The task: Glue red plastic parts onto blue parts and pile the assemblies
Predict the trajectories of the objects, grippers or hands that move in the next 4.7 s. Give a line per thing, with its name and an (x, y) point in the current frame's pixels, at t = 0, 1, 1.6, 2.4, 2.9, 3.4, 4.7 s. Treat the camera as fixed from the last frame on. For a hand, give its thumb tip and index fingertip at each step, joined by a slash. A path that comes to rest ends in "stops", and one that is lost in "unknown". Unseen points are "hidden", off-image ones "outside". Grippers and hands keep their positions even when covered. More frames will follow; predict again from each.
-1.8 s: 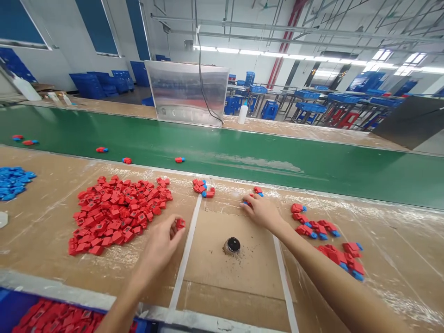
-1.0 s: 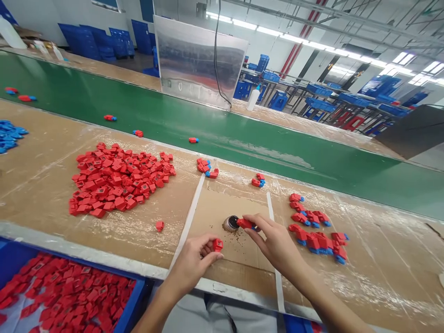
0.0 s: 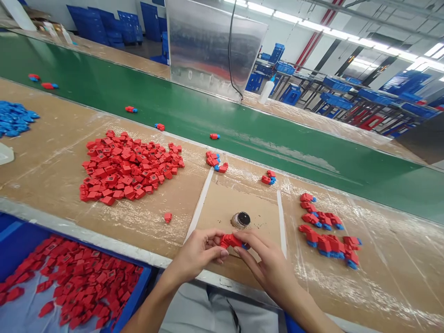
red and blue plastic part: (237, 241) (324, 221) hidden hidden hidden hidden hidden
red plastic cap: hidden (171, 170) hidden hidden (206, 228) (225, 235) (229, 242)
red and blue plastic part: (268, 180) (268, 180) (268, 177) (270, 204) (276, 215) (263, 222) (241, 243)
left hand: (229, 250)/(234, 242) (175, 175)/(172, 168) (179, 177)/(172, 175) (204, 210)/(199, 210) (216, 228)/(212, 225) (232, 241)/(232, 231) (235, 253)/(237, 243)
right hand: (239, 246)/(231, 239) (324, 218)/(323, 214) (266, 181)/(265, 178) (267, 205)/(264, 203) (270, 215)/(262, 209) (260, 223)/(252, 216) (242, 246)/(235, 240)

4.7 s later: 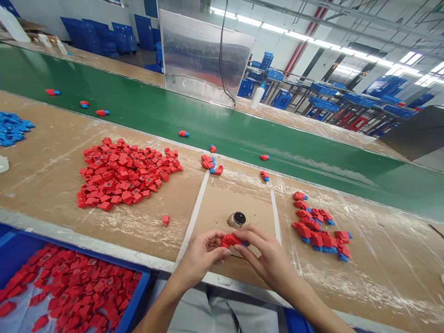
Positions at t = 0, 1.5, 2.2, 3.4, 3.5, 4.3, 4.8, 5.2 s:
red and blue plastic part: (237, 240) (294, 214) hidden hidden hidden hidden hidden hidden
red plastic cap: hidden hidden (180, 171) (223, 229) (223, 228) (227, 232) stops
red and blue plastic part: (264, 157) (264, 157) (296, 146) (296, 203) (286, 204) (262, 205) (259, 206) (246, 223)
left hand: (232, 252)/(234, 242) (179, 190)/(176, 183) (178, 171)/(175, 174) (229, 233)/(228, 224) (229, 233)/(228, 226) (230, 240)/(232, 235) (231, 241)/(233, 230) (232, 243)/(236, 235)
right hand: (238, 244)/(231, 239) (295, 214)/(291, 216) (284, 159)/(288, 161) (265, 219)/(258, 210) (261, 219)/(254, 211) (253, 220)/(246, 213) (253, 222)/(246, 214) (241, 238)/(235, 228)

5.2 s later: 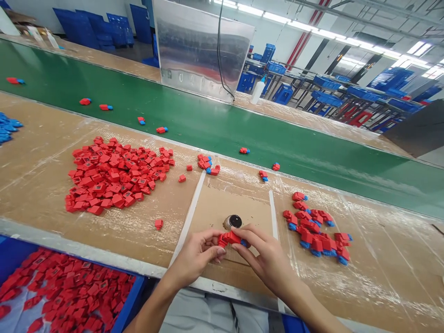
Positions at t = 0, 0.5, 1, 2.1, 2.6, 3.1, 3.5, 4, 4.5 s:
red and blue plastic part: (235, 239) (228, 245) (327, 208) hidden hidden hidden hidden hidden hidden
red plastic cap: (182, 179) (182, 179) (175, 177) (191, 219) (205, 224) (209, 231) (214, 235) (217, 237) (220, 241)
red and blue plastic part: (276, 166) (276, 166) (276, 166) (299, 202) (308, 212) (307, 211) hidden hidden (228, 254)
left hand: (226, 249)/(231, 240) (221, 251)/(224, 256) (189, 181)/(186, 174) (200, 218)/(202, 213) (214, 228)/(215, 223) (221, 239)/(220, 228) (222, 244)/(222, 235) (223, 247)/(224, 242) (224, 253)/(230, 242)
right hand: (235, 244)/(229, 233) (229, 249)/(223, 248) (314, 213)/(311, 211) (274, 192)/(272, 201) (273, 211)/(264, 204) (268, 209)/(262, 204) (252, 224)/(245, 215) (249, 227)/(242, 221) (232, 247)/(224, 238)

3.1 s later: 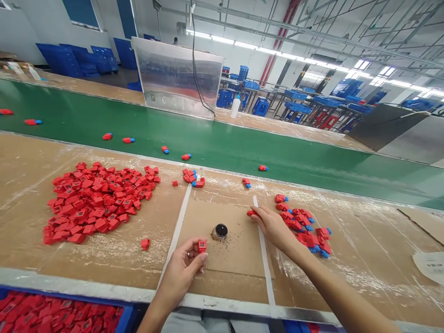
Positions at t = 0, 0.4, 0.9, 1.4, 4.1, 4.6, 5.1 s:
red plastic cap: (202, 246) (204, 250) (205, 252) (205, 256) hidden hidden hidden
red and blue plastic part: (253, 214) (221, 233) (200, 236) (192, 256) hidden hidden hidden
red and blue plastic part: (165, 150) (165, 150) (165, 150) (165, 150) (221, 171) (230, 183) (230, 183)
pile of red and blue assemblies: (304, 228) (304, 228) (304, 228) (304, 228) (304, 228) (319, 220) (338, 238)
left hand: (209, 252)/(208, 241) (211, 256)/(212, 248) (212, 260)/(213, 254) (212, 266)/(219, 253) unknown
right hand: (253, 216)/(248, 212) (237, 233)/(230, 224) (233, 235)/(227, 231) (219, 257)/(211, 250) (220, 168)/(215, 175) (275, 217)/(272, 207) (274, 203)/(274, 192)

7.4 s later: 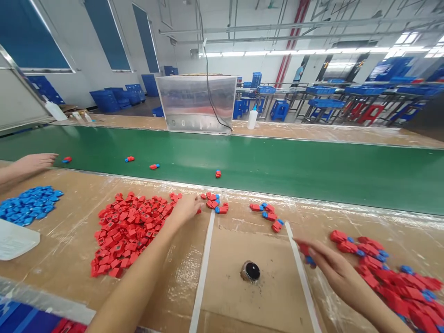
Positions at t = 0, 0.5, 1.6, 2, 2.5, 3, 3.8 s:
red plastic cap: (198, 211) (198, 243) (236, 290) (240, 298) (243, 305) (243, 305) (241, 312)
red and blue plastic part: (306, 253) (335, 313) (322, 295) (288, 302) (259, 310) (248, 317) outside
left hand: (202, 203)/(201, 202) (202, 248)/(204, 237) (247, 307)/(242, 292) (250, 316)/(245, 307) (251, 324)/(249, 312) (250, 325)/(249, 313) outside/(253, 324)
right hand: (309, 249)/(293, 238) (312, 298)/(304, 273) (317, 283)/(305, 268) (289, 277)/(283, 264) (273, 280)/(267, 272) (272, 282)/(265, 273) (253, 322)/(244, 321)

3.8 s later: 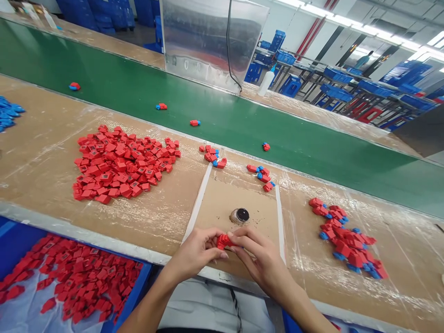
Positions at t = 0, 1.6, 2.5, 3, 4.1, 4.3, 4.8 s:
red plastic cap: hidden (140, 202) (212, 215) (218, 222) (227, 240) (227, 241) (226, 243)
red and blue plastic part: (266, 146) (281, 152) (281, 221) (265, 214) (253, 227) (245, 237) (234, 243)
left hand: (229, 255)/(232, 249) (145, 201)/(144, 203) (215, 212)/(207, 217) (224, 225)/(224, 218) (232, 250)/(230, 241) (234, 251)/(231, 241) (231, 254)/(234, 250)
right hand: (236, 245)/(227, 244) (285, 155)/(276, 153) (279, 220)/(269, 211) (263, 217)/(255, 207) (253, 232)/(246, 222) (245, 243)/(236, 233) (239, 247)/(230, 249)

